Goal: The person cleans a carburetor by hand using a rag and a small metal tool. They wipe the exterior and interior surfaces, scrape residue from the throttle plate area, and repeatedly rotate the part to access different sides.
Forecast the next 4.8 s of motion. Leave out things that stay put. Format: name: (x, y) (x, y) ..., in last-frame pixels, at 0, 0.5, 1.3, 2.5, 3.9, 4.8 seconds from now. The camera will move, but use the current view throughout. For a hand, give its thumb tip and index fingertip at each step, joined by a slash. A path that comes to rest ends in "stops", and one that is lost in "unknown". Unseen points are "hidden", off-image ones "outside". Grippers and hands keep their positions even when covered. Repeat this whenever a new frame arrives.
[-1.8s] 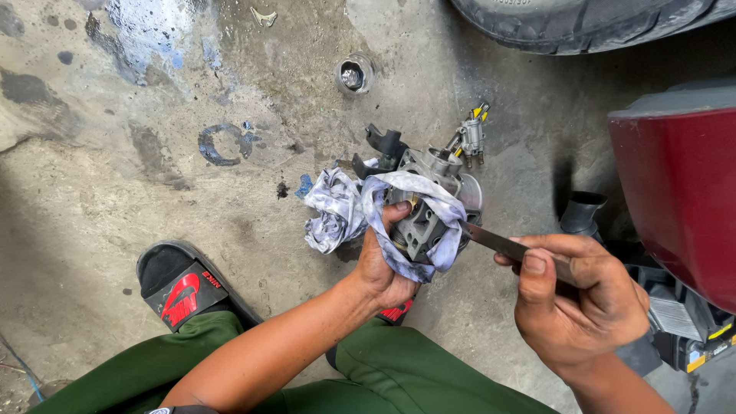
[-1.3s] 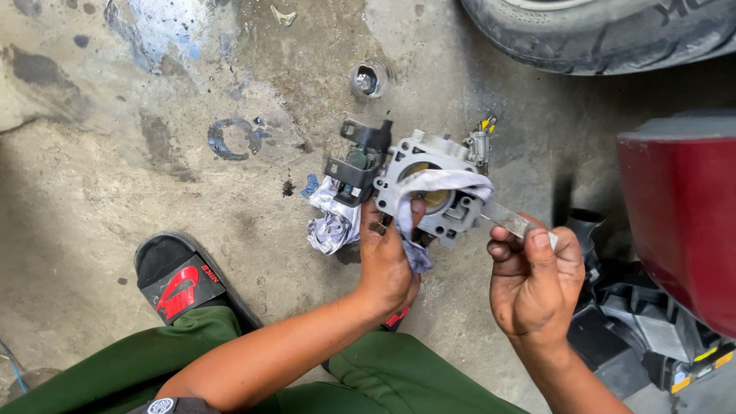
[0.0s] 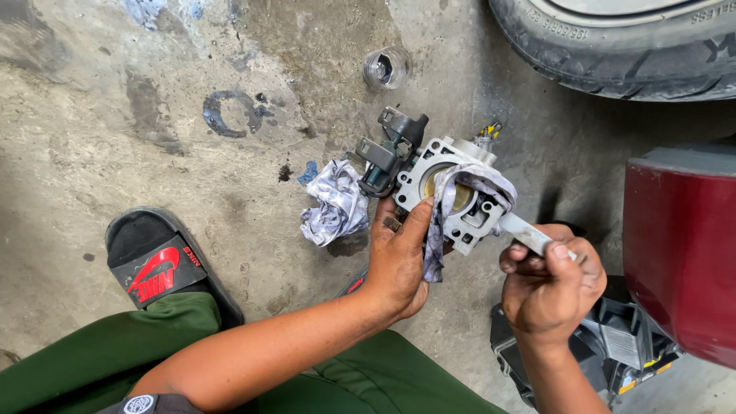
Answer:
metal carburetor with black bracket: (443, 190) (447, 195) (447, 195) (440, 193) (398, 197) (381, 175)
flat metal blade: (535, 238) (573, 247) (566, 245) (498, 282) (516, 193) (516, 235)
long stained white rag strip: (463, 184) (471, 193) (479, 213) (494, 237) hidden hidden
left hand: (426, 203)/(419, 187) (433, 211)/(429, 194) (444, 213)/(434, 193) (434, 216)/(423, 181) (395, 224)/(368, 170) (373, 199)/(361, 165)
right hand: (560, 246)/(548, 274) (602, 255)/(593, 273) (600, 242)/(587, 270) (488, 298)/(527, 307) (498, 195)/(494, 220) (532, 214)/(529, 235)

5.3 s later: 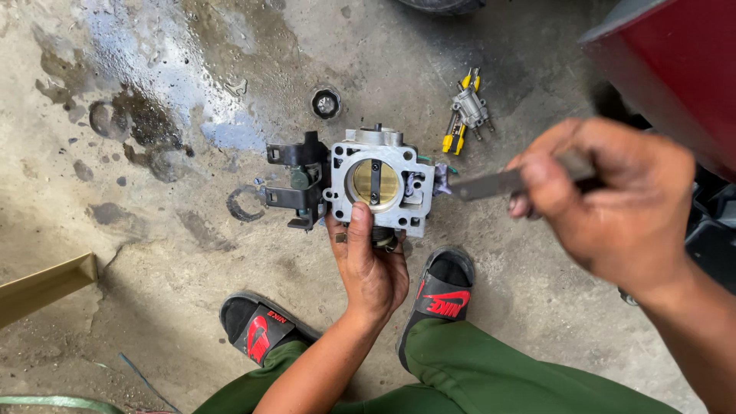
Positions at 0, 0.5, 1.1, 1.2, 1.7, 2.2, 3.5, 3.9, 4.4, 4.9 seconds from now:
metal carburetor with black bracket: (363, 184) (369, 179) (400, 182) (406, 184) (354, 162) (254, 146) (385, 189) (390, 190) (388, 188) (395, 187)
flat metal blade: (512, 181) (529, 187) (531, 188) (535, 193) (536, 185) (478, 228) (426, 233) (414, 236) (444, 230) (462, 229)
small cloth scrap: (440, 179) (434, 182) (452, 193) (457, 194) (375, 177) (307, 162) hidden hidden hidden hidden
left hand: (355, 208)/(342, 182) (347, 197)/(375, 177) (394, 207)/(387, 179) (400, 215)/(386, 182) (354, 184)/(337, 159) (258, 168)/(243, 149) (383, 201)/(378, 172) (387, 204)/(379, 178) (379, 203)/(378, 188) (386, 200)/(386, 180)
right hand: (526, 160)/(524, 172) (544, 166)/(533, 177) (552, 176)/(545, 204) (551, 174)/(550, 199) (538, 164)/(548, 172) (470, 217)/(478, 203) (464, 251)/(444, 235) (454, 275)/(427, 245) (475, 229)/(469, 221) (491, 224)/(491, 223)

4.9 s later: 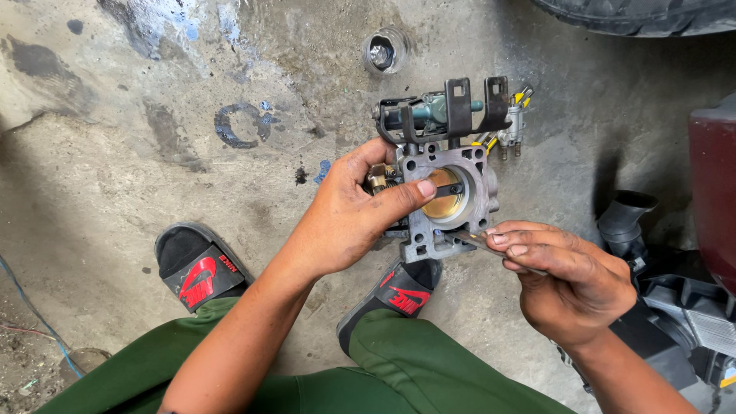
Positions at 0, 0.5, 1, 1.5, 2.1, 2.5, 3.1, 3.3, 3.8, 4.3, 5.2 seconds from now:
metal carburetor with black bracket: (440, 178) (438, 179) (433, 168) (428, 168) (420, 163) (419, 164) (422, 157) (424, 159) (427, 157) (419, 158) (416, 152)
flat metal blade: (481, 243) (474, 236) (482, 239) (452, 227) (460, 214) (448, 220) (456, 211) (457, 215) (464, 214) (455, 216) (465, 219)
left hand: (430, 189)/(430, 166) (439, 191)/(430, 169) (424, 179)/(421, 159) (422, 182)/(417, 152) (414, 169)/(413, 142) (418, 175)/(407, 141) (411, 164)/(409, 151) (415, 167)/(406, 155) (412, 168)/(413, 146) (410, 166)/(409, 140) (403, 160)/(392, 161)
right hand: (509, 247)/(518, 248) (520, 244)/(518, 247) (520, 245)/(523, 243) (485, 249)/(487, 242) (493, 236)/(488, 227) (466, 247)/(456, 230) (487, 227)/(483, 227) (483, 231)/(479, 229) (498, 226)/(500, 223) (486, 227)/(485, 222) (462, 209)/(469, 194)

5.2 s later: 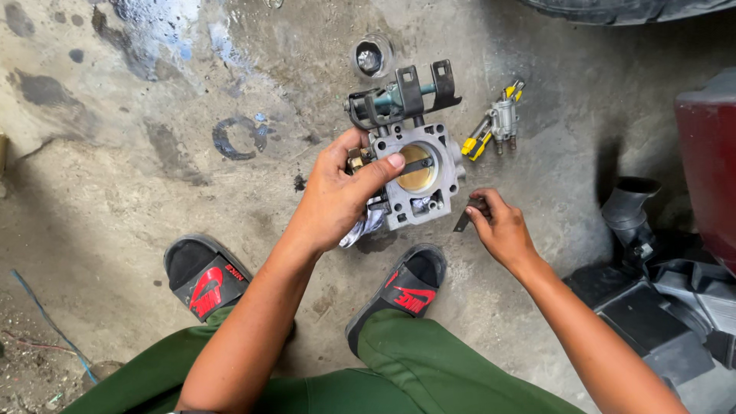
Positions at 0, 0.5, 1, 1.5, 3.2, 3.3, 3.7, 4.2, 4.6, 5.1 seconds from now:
metal carburetor with black bracket: (409, 153) (422, 170) (426, 170) (429, 158) (366, 103) (378, 111) (410, 140) (377, 135) (379, 140) (386, 147)
long stained white rag strip: hidden hidden hidden hidden hidden (573, 286) (453, 251) (430, 235) (436, 240) (459, 225)
small cloth scrap: (421, 206) (426, 219) (440, 221) (454, 200) hidden hidden hidden hidden hidden hidden
left hand: (397, 161)/(387, 163) (414, 179)/(404, 168) (428, 176)/(426, 157) (431, 167)/(420, 152) (358, 105)/(354, 99) (363, 118)/(366, 103) (384, 157)/(390, 112) (350, 145)/(353, 111) (352, 154)/(359, 116) (366, 156)/(370, 125)
right hand: (464, 205)/(470, 190) (444, 237)/(445, 219) (448, 216)/(452, 207) (479, 197)/(485, 188) unknown

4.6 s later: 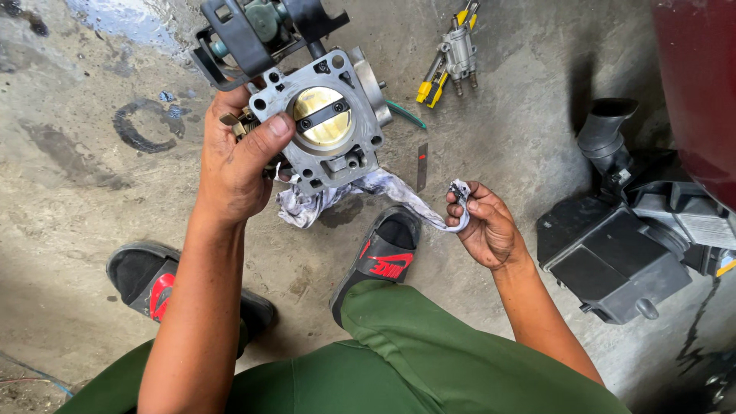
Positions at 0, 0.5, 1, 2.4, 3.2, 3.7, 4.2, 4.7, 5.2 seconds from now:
metal carburetor with black bracket: (313, 103) (323, 111) (386, 144) (387, 143) (383, 158) (412, 159) (431, 173) (402, 159) (399, 230)
long stained white rag strip: (408, 198) (430, 178) (430, 178) (434, 160) (413, 173) (517, 232) (548, 219) (508, 177) (432, 248)
left hand: (282, 127)/(283, 77) (300, 126)/(300, 86) (367, 156)/(366, 136) (403, 164)/(381, 154) (393, 175)/(375, 170) (384, 165)/(389, 160) (412, 185)/(401, 176) (378, 146)/(375, 164) (403, 213)/(387, 215)
right hand: (467, 197)/(459, 181) (490, 158)/(500, 138) (393, 189)/(387, 167) (438, 229)/(425, 196) (410, 231)/(403, 211) (646, 205)/(602, 201) (552, 287)/(574, 261) (498, 205)/(509, 191) (441, 276)/(447, 258)

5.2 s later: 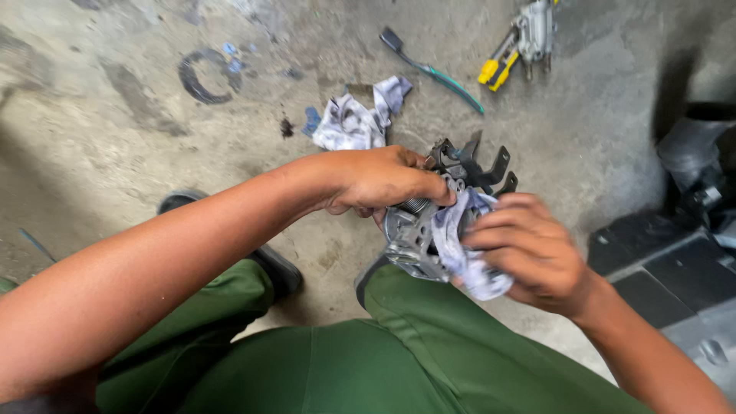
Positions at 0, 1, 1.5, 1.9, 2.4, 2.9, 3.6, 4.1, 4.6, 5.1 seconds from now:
metal carburetor with black bracket: (437, 216) (277, 114) (316, 112) (318, 108) (321, 123) (348, 140) (359, 176) (359, 163) (360, 154) (376, 167)
long stained white rag strip: (469, 241) (464, 217) (302, 254) (383, 248) (436, 268) (440, 273) (442, 295) (454, 295) (496, 231) (498, 250)
left hand: (445, 199)/(426, 200) (262, 137)/(258, 127) (291, 129)/(299, 98) (288, 124)/(304, 93) (299, 155)/(295, 103) (307, 114)/(351, 155) (334, 132)/(370, 187) (333, 122)/(393, 173) (325, 123)/(382, 161) (339, 138)/(382, 177)
right hand: (475, 271)/(485, 252) (475, 281)/(474, 209) (316, 321)/(316, 282) (388, 311)/(394, 299) (448, 314)/(467, 290) (469, 332)/(469, 308) (455, 338)/(460, 328) (481, 358)/(478, 336) (512, 290)/(539, 267) (540, 289)/(539, 289)

